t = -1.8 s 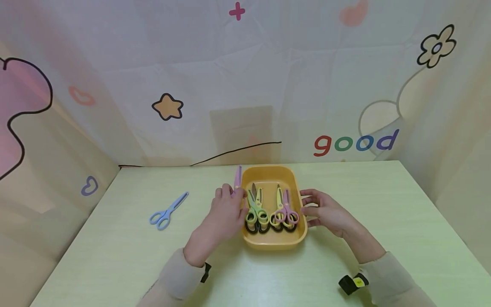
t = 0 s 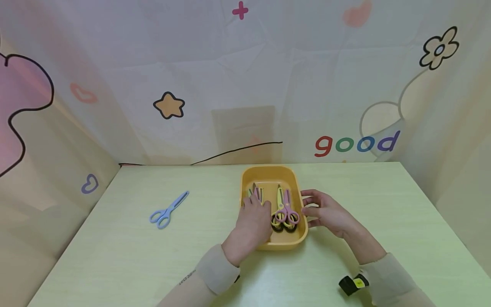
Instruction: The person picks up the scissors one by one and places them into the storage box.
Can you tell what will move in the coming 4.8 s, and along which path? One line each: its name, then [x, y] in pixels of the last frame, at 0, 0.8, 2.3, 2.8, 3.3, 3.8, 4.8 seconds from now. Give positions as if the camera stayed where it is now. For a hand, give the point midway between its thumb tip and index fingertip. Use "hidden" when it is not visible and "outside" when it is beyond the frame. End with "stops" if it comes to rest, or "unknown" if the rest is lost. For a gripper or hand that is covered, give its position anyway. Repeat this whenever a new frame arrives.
light blue scissors: [170, 208] [170, 208] [170, 208] [170, 208] [171, 207] [173, 207] [193, 205]
left hand: [267, 213] [268, 209] [213, 206] [200, 209] [186, 209] [187, 214] [207, 213]

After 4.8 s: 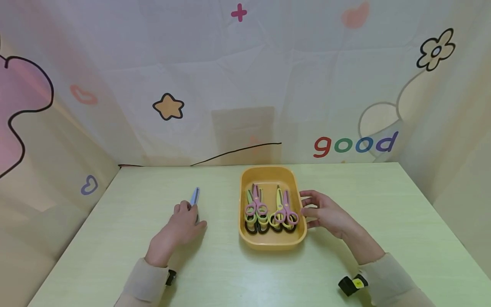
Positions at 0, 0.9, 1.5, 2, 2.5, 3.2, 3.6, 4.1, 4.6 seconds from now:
light blue scissors: [193, 206] [192, 206] [193, 206] [195, 203] [202, 196] [215, 190] [226, 189] [239, 187] [252, 186]
left hand: [206, 213] [206, 214] [204, 215] [206, 212] [214, 207] [228, 201] [238, 198] [252, 196] [262, 196]

